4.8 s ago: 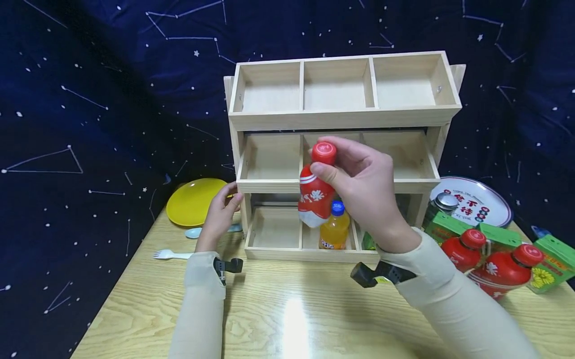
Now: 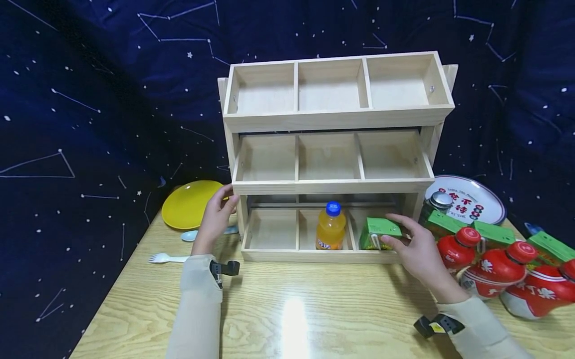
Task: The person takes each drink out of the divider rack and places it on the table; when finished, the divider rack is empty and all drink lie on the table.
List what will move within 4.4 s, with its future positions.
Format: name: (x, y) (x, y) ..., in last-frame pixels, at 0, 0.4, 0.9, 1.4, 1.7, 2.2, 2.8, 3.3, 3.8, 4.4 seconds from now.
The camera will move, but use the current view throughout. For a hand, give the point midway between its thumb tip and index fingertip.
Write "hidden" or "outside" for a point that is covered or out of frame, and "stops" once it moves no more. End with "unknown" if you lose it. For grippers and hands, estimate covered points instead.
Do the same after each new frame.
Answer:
green drink carton with straw: (380, 234) (385, 231) (358, 255) (313, 278) (302, 289) stops
right hand: (389, 227) (395, 225) (369, 244) (321, 270) (309, 280) (311, 279) (346, 222) (333, 214) (336, 213) unknown

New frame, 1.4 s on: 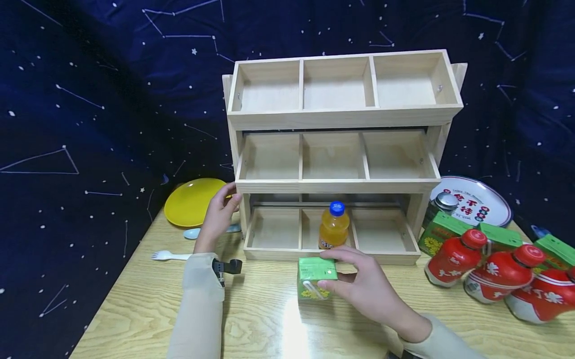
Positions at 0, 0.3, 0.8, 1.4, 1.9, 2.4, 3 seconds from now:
green drink carton with straw: (316, 278) (305, 289) stops
right hand: (325, 270) (312, 280) (315, 279) (350, 222) (336, 214) (340, 213) unknown

